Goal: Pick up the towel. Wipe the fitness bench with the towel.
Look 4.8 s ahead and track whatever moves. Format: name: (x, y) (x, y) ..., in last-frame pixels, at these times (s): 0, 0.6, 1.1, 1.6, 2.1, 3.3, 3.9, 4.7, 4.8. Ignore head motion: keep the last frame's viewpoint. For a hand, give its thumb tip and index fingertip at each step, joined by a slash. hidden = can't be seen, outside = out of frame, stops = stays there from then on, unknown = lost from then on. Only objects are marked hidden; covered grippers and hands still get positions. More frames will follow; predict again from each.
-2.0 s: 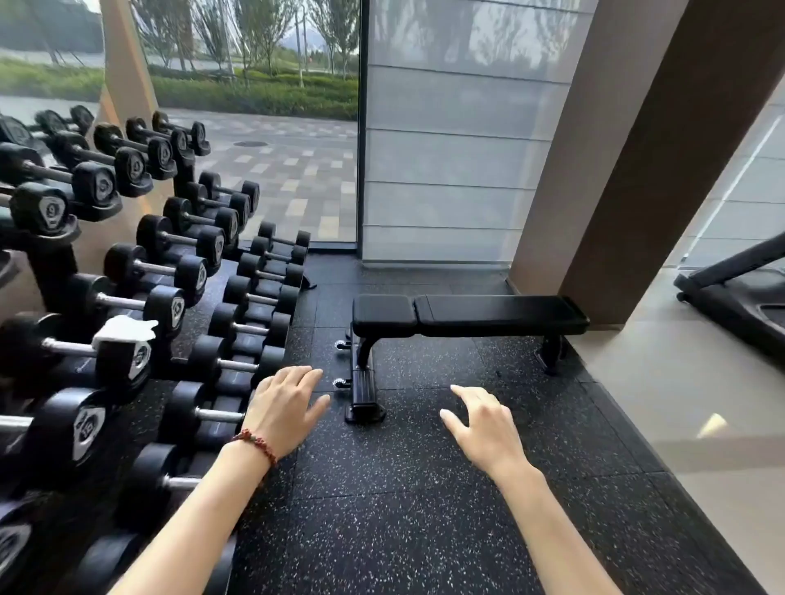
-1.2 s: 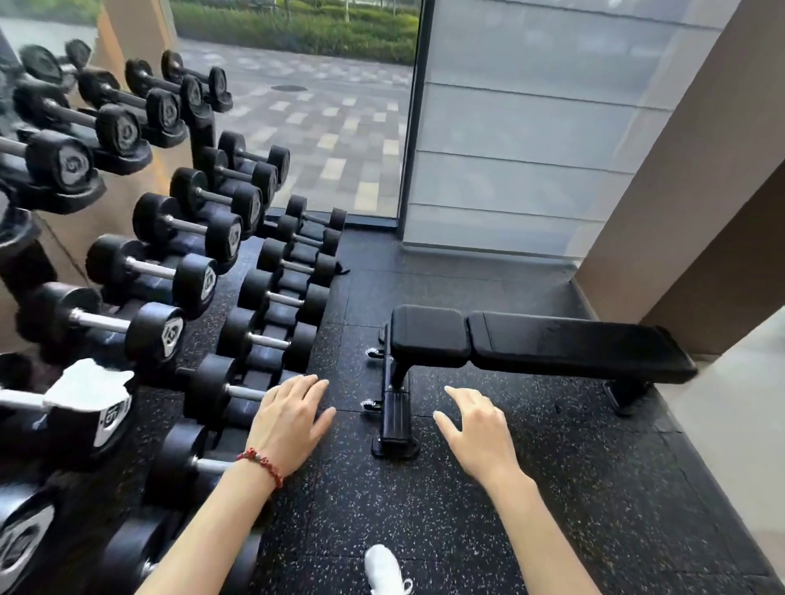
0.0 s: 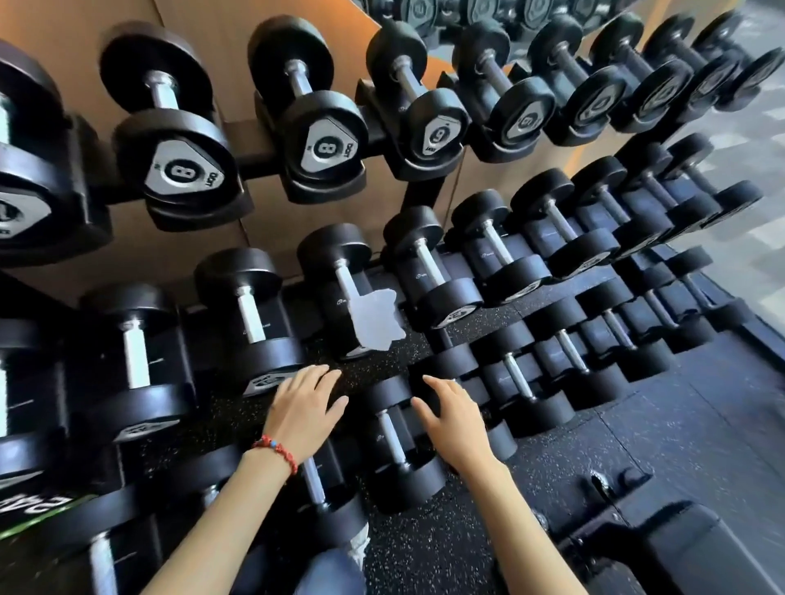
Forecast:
small white towel: (375, 319) (373, 316) (370, 321) (401, 333) (518, 430) outside outside outside outside
left hand: (341, 397)/(331, 387) (322, 352)/(317, 335) (327, 339)/(319, 329) (352, 334)/(345, 332) (452, 391)/(443, 386) (766, 573)/(740, 549) (695, 562)/(686, 545) (678, 568)/(684, 548) (678, 568)/(685, 549)
right hand: (415, 395)/(424, 370) (382, 305)/(397, 305) (364, 300)/(381, 311) (396, 317)/(403, 323) (519, 404)/(528, 413) outside outside outside outside

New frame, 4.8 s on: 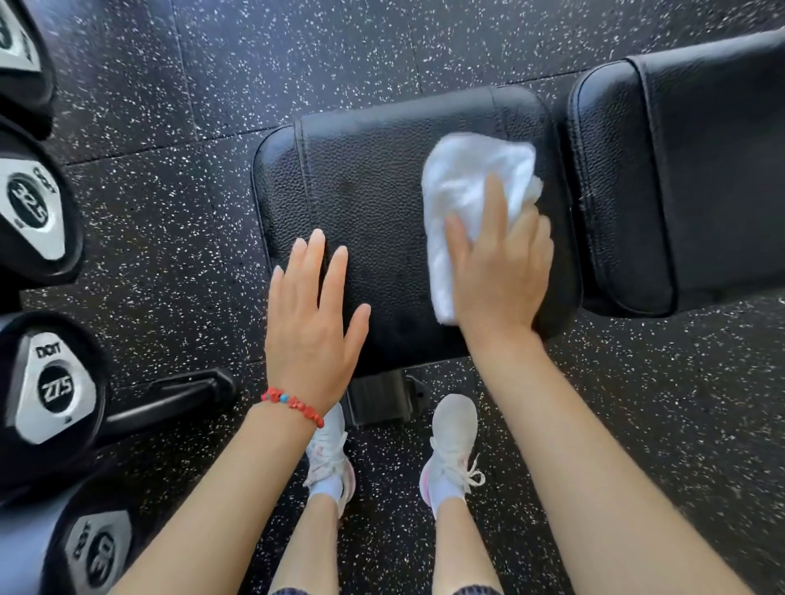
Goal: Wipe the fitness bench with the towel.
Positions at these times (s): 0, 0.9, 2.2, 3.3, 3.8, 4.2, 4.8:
small white towel: (472, 215) (351, 254) (510, 126) (631, 211) (632, 209) (670, 202) (770, 106)
left hand: (358, 297)/(335, 248) (274, 305)/(260, 258) (383, 275)/(375, 223) (498, 221)/(481, 175) (506, 219)/(487, 168) (600, 203)/(587, 155) (604, 192)/(594, 141)
right hand: (458, 212)/(499, 189) (335, 237)/(374, 217) (490, 101)/(535, 68) (607, 206)/(635, 182) (619, 202)/(642, 178) (660, 190)/(677, 166) (745, 99)/(766, 79)

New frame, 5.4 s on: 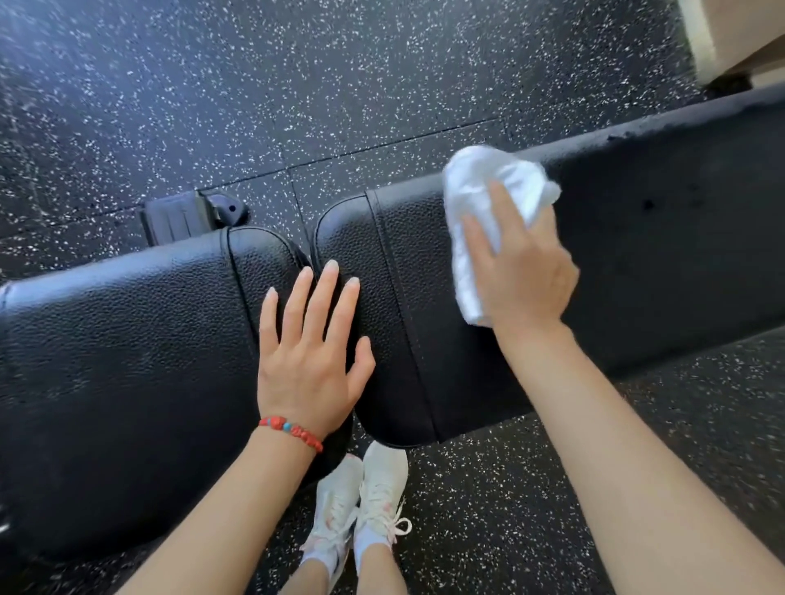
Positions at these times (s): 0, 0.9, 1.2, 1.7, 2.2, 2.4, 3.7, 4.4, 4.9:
small white towel: (491, 221) (585, 266) (580, 297) (588, 260) (568, 201) (632, 169) (702, 160) outside outside
left hand: (355, 325)/(343, 274) (432, 318)/(415, 266) (472, 290)/(447, 242) (484, 280)/(450, 238) (524, 269)/(497, 222) (522, 269)/(495, 222) (605, 228)/(579, 182) (681, 231)/(666, 183) (727, 225)/(709, 176)
right hand: (463, 219)/(486, 191) (555, 264)/(576, 242) (582, 288)/(590, 262) (590, 249)/(598, 219) (567, 190)/(571, 167) (605, 166)/(619, 142) (705, 146)/(704, 127) (778, 177)/outside outside

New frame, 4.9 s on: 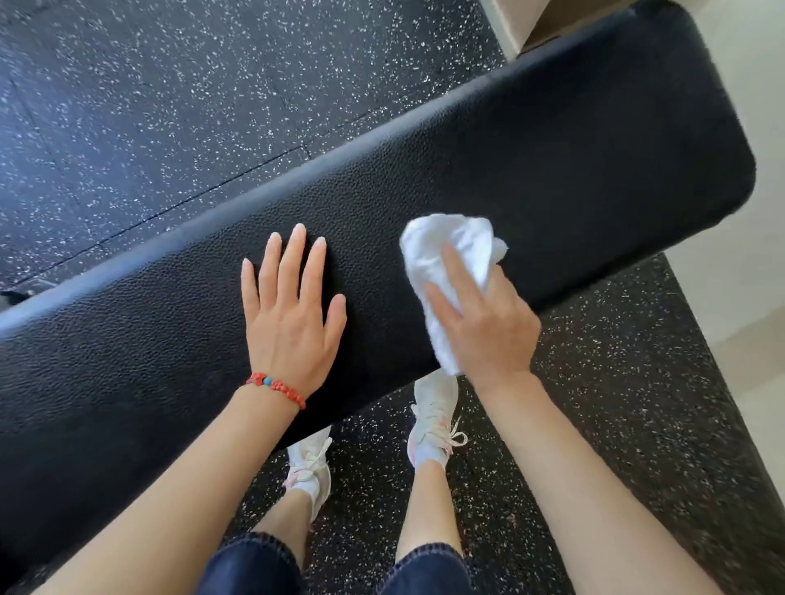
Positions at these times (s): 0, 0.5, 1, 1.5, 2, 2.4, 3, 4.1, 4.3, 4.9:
small white towel: (446, 278) (489, 260) (456, 215) (448, 160) (500, 130) (550, 102) (635, 106) (573, 230) (653, 200) (672, 347)
left hand: (335, 288)/(313, 239) (377, 254)/(351, 207) (378, 242)/(349, 198) (411, 198)/(380, 155) (458, 167)/(430, 122) (487, 159)/(461, 114) (539, 152)/(518, 103) (506, 219)/(506, 168) (506, 220)/(506, 169) (581, 291)/(553, 241)
right hand: (440, 270)/(456, 246) (484, 253)/(494, 228) (448, 212)/(455, 188) (438, 152)/(445, 129) (494, 123)/(501, 95) (542, 95)/(548, 74) (624, 97)/(634, 78) (566, 217)/(577, 205) (638, 190)/(657, 180) (664, 323)/(677, 302)

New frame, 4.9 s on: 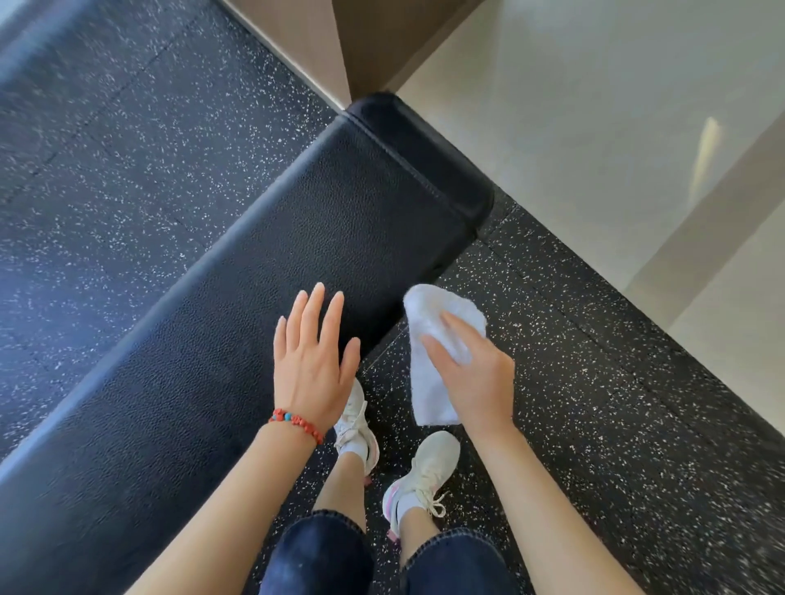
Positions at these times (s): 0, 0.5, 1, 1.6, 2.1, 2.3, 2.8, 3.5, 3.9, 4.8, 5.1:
small white towel: (442, 350) (635, 485) outside hidden hidden hidden hidden hidden hidden outside outside
left hand: (352, 336)/(335, 300) (477, 422)/(442, 350) outside/(710, 418) unknown
right hand: (425, 335)/(439, 312) (617, 474)/(681, 406) outside unknown

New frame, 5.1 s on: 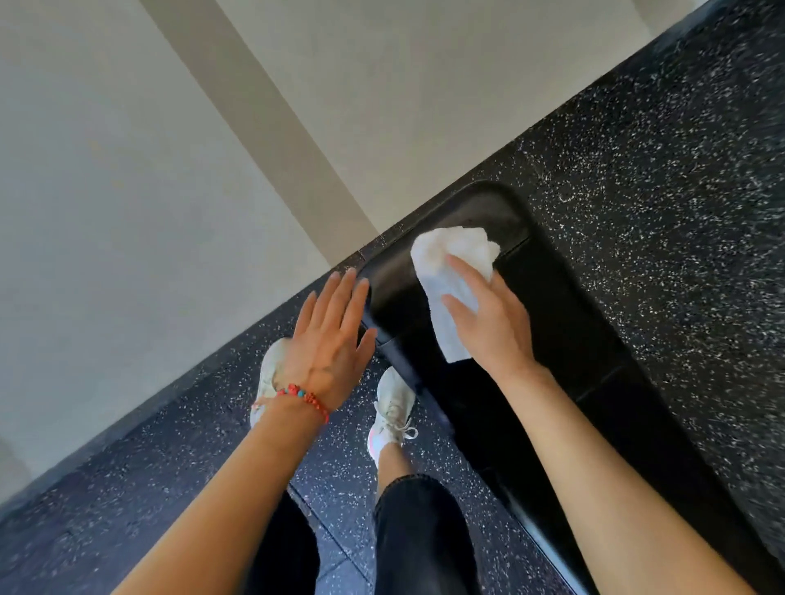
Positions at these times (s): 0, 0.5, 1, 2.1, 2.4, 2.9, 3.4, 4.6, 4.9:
small white towel: (454, 283) (473, 243) (467, 248) (555, 339) (518, 362) (506, 407) (504, 450) (609, 400) (669, 453)
left hand: (370, 326)/(359, 285) (379, 313)/(365, 270) (378, 310)/(367, 269) (446, 301)/(459, 257) (437, 310)/(457, 279) (431, 312)/(450, 279) (430, 314)/(449, 282) (513, 362)/(531, 327) (553, 400)/(573, 369)
right hand: (444, 295)/(449, 253) (455, 243)/(464, 220) (449, 248)/(460, 225) (547, 327)/(568, 325) (508, 343)/(529, 343) (503, 388)/(514, 384) (505, 434)/(527, 436) (610, 392)/(626, 382) (676, 433)/(697, 435)

